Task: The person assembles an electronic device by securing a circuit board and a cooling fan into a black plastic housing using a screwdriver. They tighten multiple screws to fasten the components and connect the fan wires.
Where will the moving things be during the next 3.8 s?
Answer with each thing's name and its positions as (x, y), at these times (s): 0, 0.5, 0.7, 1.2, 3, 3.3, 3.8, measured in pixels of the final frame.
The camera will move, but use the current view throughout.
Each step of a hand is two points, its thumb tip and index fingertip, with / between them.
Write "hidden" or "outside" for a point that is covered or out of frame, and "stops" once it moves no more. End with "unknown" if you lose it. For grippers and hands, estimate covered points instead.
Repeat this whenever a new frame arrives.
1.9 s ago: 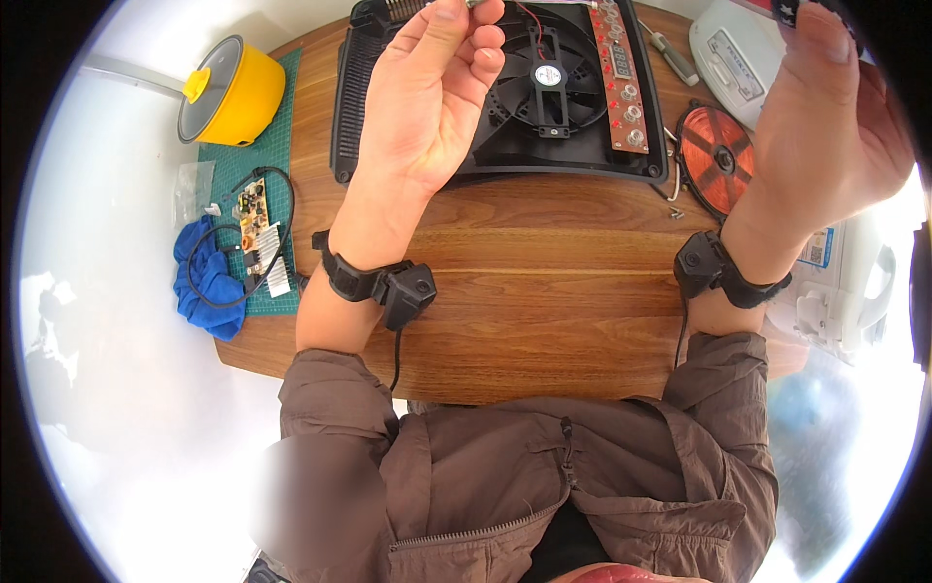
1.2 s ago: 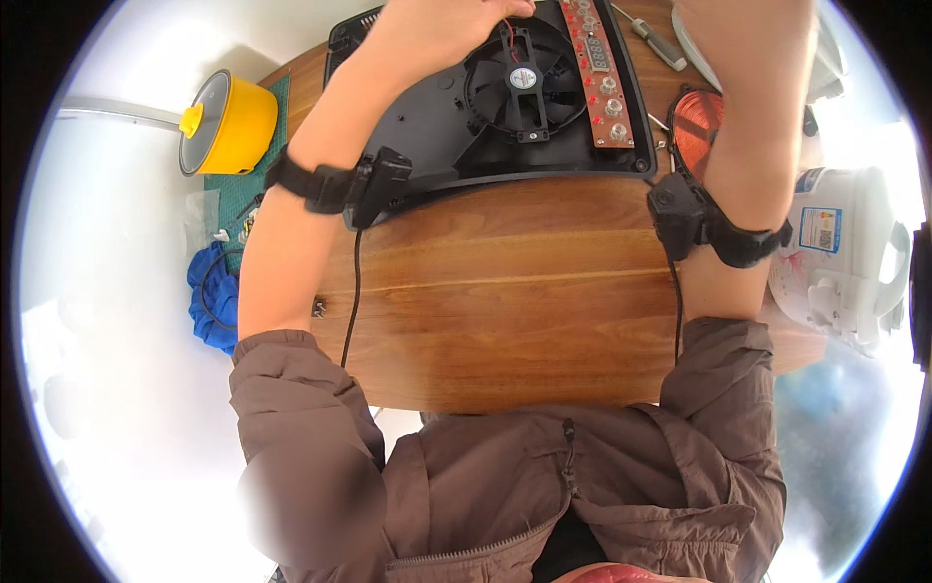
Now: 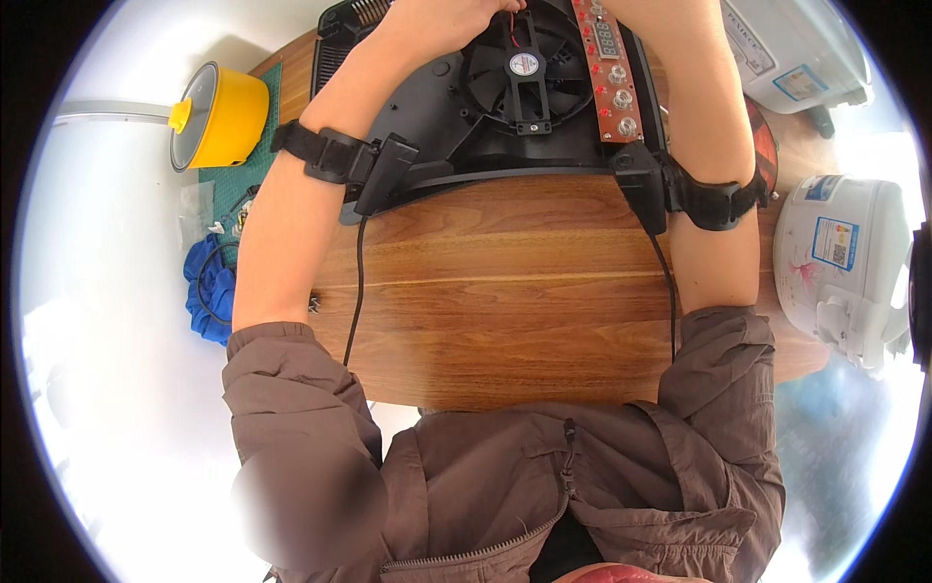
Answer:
left hand: (515, 1)/outside (516, 4)/outside (512, 5)/outside outside (568, 155)/(543, 115) stops

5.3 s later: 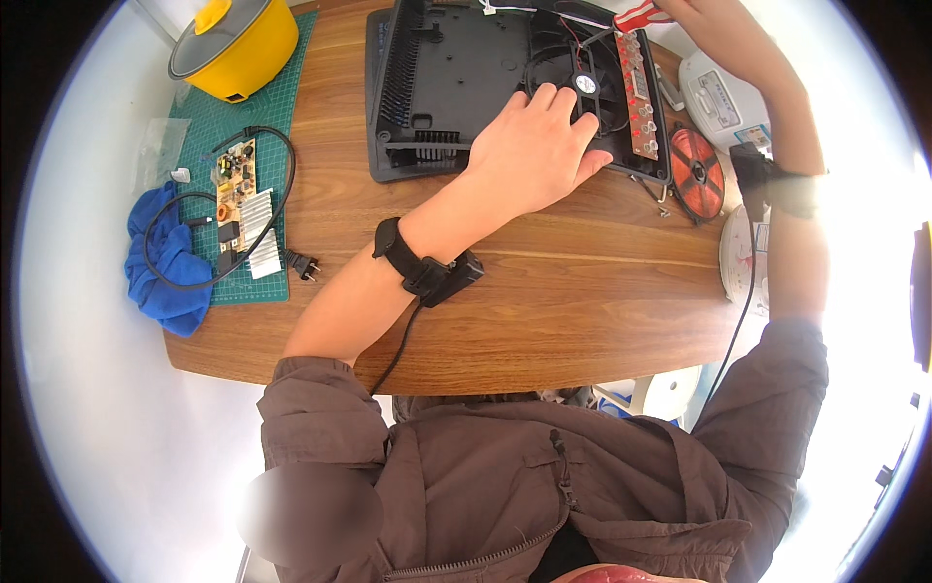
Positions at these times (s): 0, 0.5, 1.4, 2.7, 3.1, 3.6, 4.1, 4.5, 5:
screwdriver with stars-and-stripes handle: (623, 22) (625, 21) (619, 12) (618, 14) (616, 11) (607, 17) (600, 27) (609, 28) (601, 28)

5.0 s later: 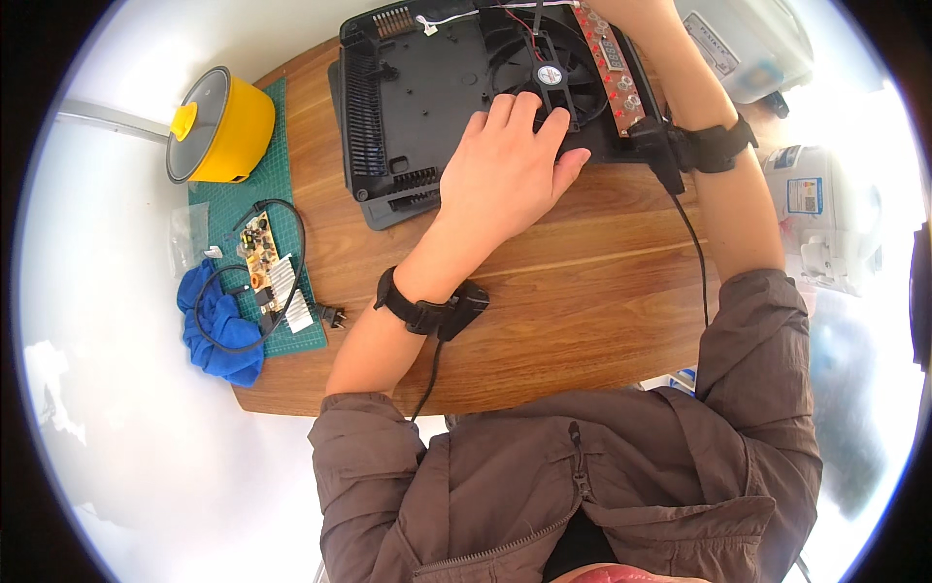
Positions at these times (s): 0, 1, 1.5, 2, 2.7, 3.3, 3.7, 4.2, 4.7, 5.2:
screwdriver with stars-and-stripes handle: (539, 13) (542, 11) (541, 11) (541, 10) outside outside outside outside (774, 37) (814, 83)
left hand: (576, 155)/(563, 118) (580, 156)/(562, 120) (578, 154)/(563, 115) (577, 154)/(563, 118) (577, 154)/(563, 117) (564, 155)/(535, 100) (568, 154)/(540, 106) (566, 149)/(547, 101) (532, 115)/(544, 76) outside

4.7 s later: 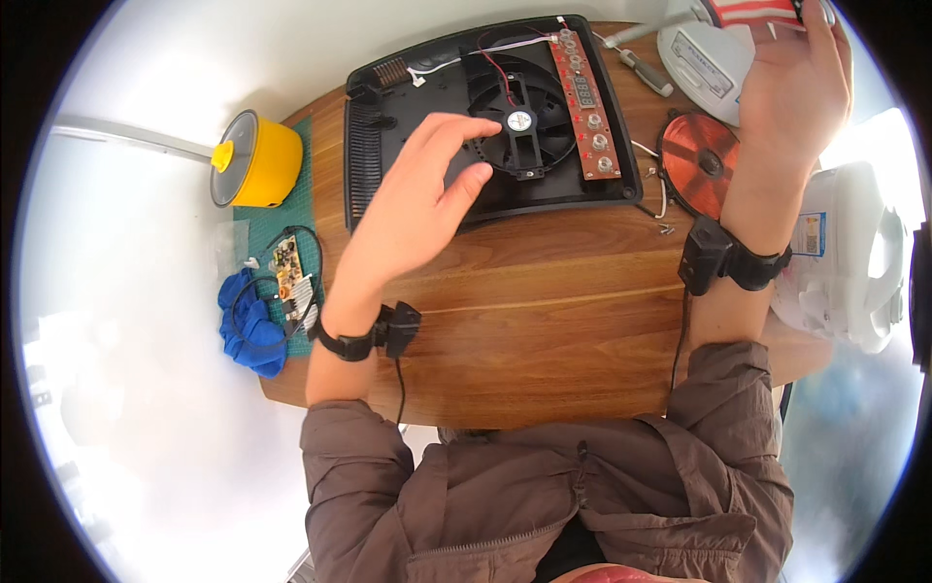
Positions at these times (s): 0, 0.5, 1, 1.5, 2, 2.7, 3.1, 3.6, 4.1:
screwdriver with stars-and-stripes handle: (726, 37) (781, 86) (819, 102) (802, 95) (767, 78) (790, 86) (784, 84) (777, 81) (734, 96)
red and black fan wire with white connector: (481, 50) (476, 47) (466, 53) (449, 63) (436, 105) (434, 86) (436, 103) (425, 101) (432, 80)
left hand: (481, 169)/(493, 129) (479, 40)/(462, 33) (458, 8)/(450, 6) (415, 51)/(419, 48) (425, 165)/(427, 152) (413, 170)/(414, 161) (434, 179)/(431, 175) (430, 159)/(428, 154) (414, 143)/(407, 134)

